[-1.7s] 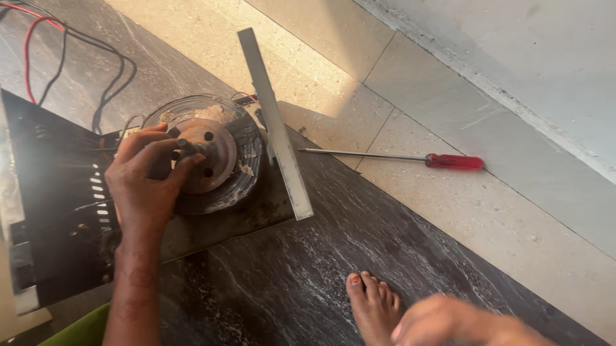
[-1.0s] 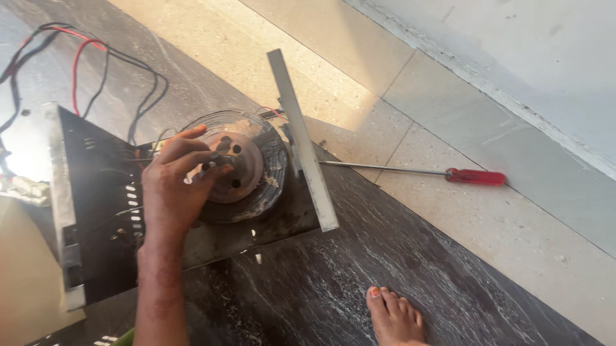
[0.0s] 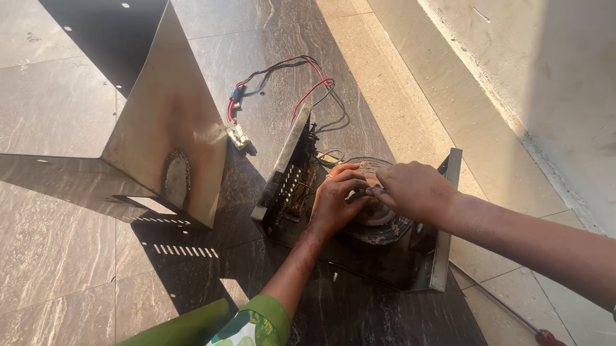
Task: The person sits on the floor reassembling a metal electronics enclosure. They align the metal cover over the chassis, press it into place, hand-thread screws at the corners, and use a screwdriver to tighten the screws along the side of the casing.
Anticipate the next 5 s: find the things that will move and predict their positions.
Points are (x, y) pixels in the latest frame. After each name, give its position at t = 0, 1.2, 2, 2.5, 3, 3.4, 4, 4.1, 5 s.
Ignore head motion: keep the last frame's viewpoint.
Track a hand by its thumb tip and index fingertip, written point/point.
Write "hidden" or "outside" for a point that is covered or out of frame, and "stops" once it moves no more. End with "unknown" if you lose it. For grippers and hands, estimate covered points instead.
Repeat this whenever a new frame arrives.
left hand: (370, 200)/(366, 187) (379, 206)/(376, 184) (378, 201)/(379, 192) (380, 201)/(380, 184) (352, 181)/(351, 161) (352, 177)/(344, 157) (369, 187)/(363, 168) (377, 194)/(373, 178) (380, 205)/(383, 191)
right hand: (376, 195)/(381, 182) (374, 194)/(370, 184) (376, 200)/(377, 189) (376, 194)/(375, 179) (379, 192)/(392, 190) (376, 189)/(393, 192) (377, 190)/(393, 191) (377, 190)/(394, 192) (385, 188)/(384, 185)

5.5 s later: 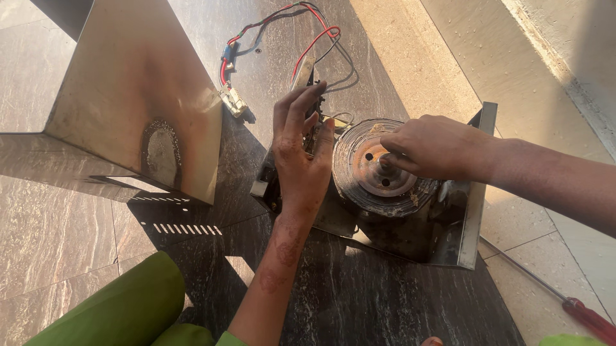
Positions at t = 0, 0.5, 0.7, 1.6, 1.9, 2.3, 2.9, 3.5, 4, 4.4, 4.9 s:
metal cover with scorch mark: (130, 104) (130, 104) (130, 104) (139, 100) (99, 71) outside outside (381, 103) (397, 79) (459, 9) (473, 105)
left hand: (323, 121)/(317, 91) (312, 126)/(270, 87) (297, 92)/(251, 39) (139, 52)/(120, 57) (73, 8)/(63, 13) outside outside outside/(255, 1) outside outside outside
right hand: (389, 161)/(400, 154) (443, 143)/(455, 99) (455, 143)/(498, 86) (459, 147)/(489, 125) (453, 142)/(492, 113) (441, 85)/(474, 51) (530, 21)/(485, 47) outside/(557, 126) outside/(595, 129) outside outside

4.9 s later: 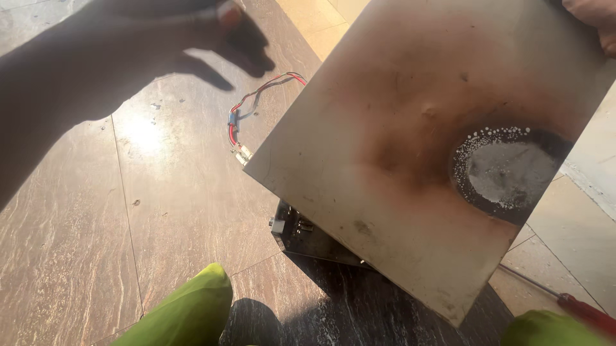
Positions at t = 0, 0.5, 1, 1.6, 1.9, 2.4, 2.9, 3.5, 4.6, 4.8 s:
metal cover with scorch mark: (433, 144) (418, 174) (417, 193) (433, 184) (359, 178) (353, 168) (365, 124) (313, 114) (310, 126) (306, 123)
left hand: (243, 62)/(264, 63) (337, 104)/(331, 130) (335, 141)/(327, 139) (344, 151)/(317, 135) (235, 205)/(247, 237) (218, 218)/(248, 242) (199, 139)/(223, 158) (182, 52)/(196, 56) (219, 50)/(219, 57) (214, 47)/(216, 58)
right hand: outside/(499, 23) (466, 5)/(471, 24) (418, 47)/(420, 71) (433, 60)/(436, 78) (364, 69)/(374, 83) (371, 57)/(380, 75) (411, 51)/(412, 75) (439, 69)/(434, 90) (400, 50)/(414, 41) (383, 57)/(411, 37)

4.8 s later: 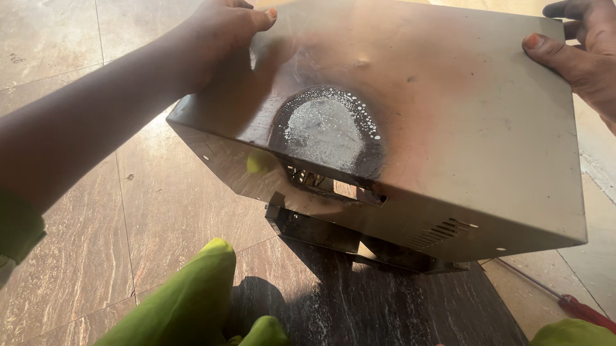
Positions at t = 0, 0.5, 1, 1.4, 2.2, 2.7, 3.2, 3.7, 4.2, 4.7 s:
metal cover with scorch mark: (385, 130) (401, 89) (394, 67) (399, 77) (408, 69) (418, 77) (443, 92) (436, 88) (435, 70) (423, 71)
left hand: (268, 14)/(266, 31) (242, 33)/(249, 59) outside/(277, 3) outside (305, 28)/(306, 61) (287, 30)/(303, 71) (290, 12)/(303, 44) (302, 19)/(300, 72) (315, 11)/(312, 66) (317, 44)/(314, 90)
right hand: (526, 42)/(558, 13) (572, 26)/(549, 49) (533, 53)/(530, 47) (560, 76)/(538, 55) (558, 118)/(545, 71) (561, 137)/(564, 93) (601, 144)/(585, 98) (600, 169)/(575, 108) (589, 121)/(557, 64) (547, 138)/(535, 94)

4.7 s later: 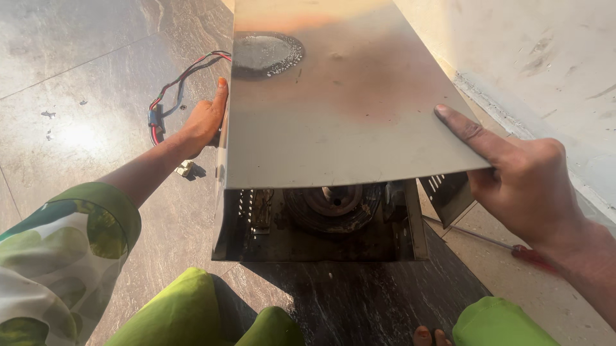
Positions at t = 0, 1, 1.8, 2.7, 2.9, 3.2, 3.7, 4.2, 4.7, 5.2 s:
metal cover with scorch mark: (337, 96) (344, 120) (368, 45) (344, 110) (345, 136) (344, 138) (341, 163) (343, 165) (336, 170) (332, 171)
left hand: (224, 77)/(235, 122) (221, 90)/(228, 128) outside (160, 69)/(184, 76) (176, 80)/(192, 92) (171, 88)/(185, 98) (200, 200)/(220, 202) (187, 250)/(199, 246) (197, 192)/(190, 179) (234, 177)/(215, 185)
right hand: (460, 154)/(442, 116) (473, 203)/(451, 162) (502, 19)/outside (433, 10)/outside (422, 51)/(419, 32) (473, 67)/(452, 71) (493, 210)/(471, 204) (471, 252)/(472, 239) (505, 193)/(507, 164) (453, 200)/(446, 194)

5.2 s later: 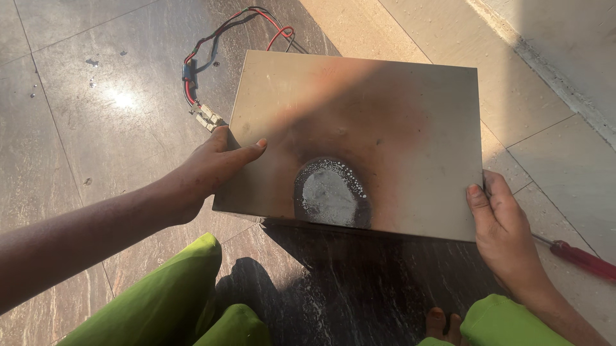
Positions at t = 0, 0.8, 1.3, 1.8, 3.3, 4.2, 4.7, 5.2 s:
metal cover with scorch mark: (354, 146) (345, 148) (339, 147) (331, 147) (268, 124) (265, 104) (274, 107) (280, 110)
metal chassis with transformer and wires: hidden hidden hidden hidden (335, 208) (336, 156) hidden hidden
left hand: (264, 143)/(246, 148) (253, 156)/(235, 146) (245, 160)/(230, 146) (235, 161)/(219, 151) (167, 75)/(152, 99) (252, 199)/(269, 111) (290, 221)/(340, 171) (301, 218)/(347, 169)
right hand: (470, 185)/(465, 180) (467, 179)/(472, 211) (454, 244)/(447, 223) (433, 252)/(432, 246) (404, 144)/(395, 133) (316, 246)/(344, 176) (333, 231)/(343, 171) (337, 240)/(347, 182)

